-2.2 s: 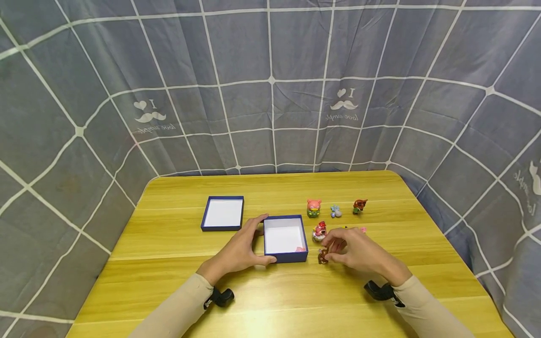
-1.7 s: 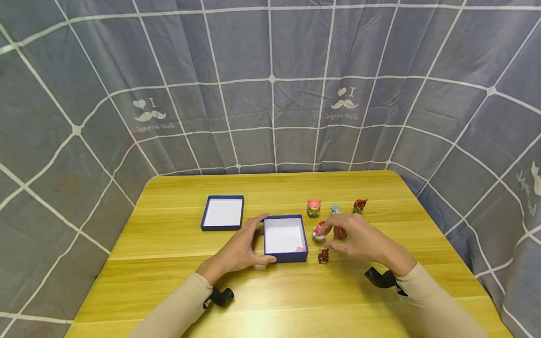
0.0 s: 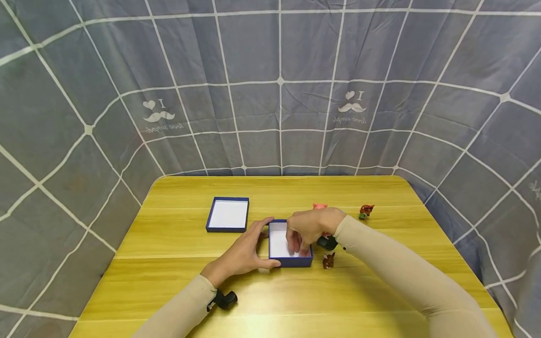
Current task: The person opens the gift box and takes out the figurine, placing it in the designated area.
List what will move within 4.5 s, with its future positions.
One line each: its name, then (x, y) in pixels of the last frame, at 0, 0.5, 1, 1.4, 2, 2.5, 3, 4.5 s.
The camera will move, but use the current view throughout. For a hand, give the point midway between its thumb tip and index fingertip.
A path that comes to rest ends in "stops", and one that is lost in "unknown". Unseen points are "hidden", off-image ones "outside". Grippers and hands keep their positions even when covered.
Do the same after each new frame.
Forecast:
small pink figurine: hidden hidden (294, 252) (292, 252) (290, 250) (290, 245) (290, 242) (298, 241)
right hand: (295, 256) (295, 257) (291, 256) (288, 255) (287, 254) (287, 247) (284, 245) (291, 243)

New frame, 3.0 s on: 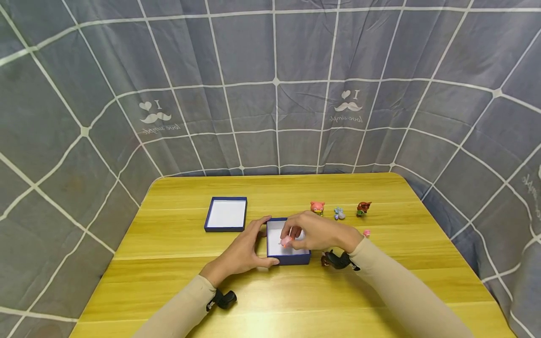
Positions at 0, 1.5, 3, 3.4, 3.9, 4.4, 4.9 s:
small pink figurine: (287, 241) (294, 241) (311, 242) (318, 242) (326, 242) (335, 243) (343, 245)
right hand: (281, 244) (288, 242) (305, 244) (313, 244) (322, 245) (332, 245) (340, 248)

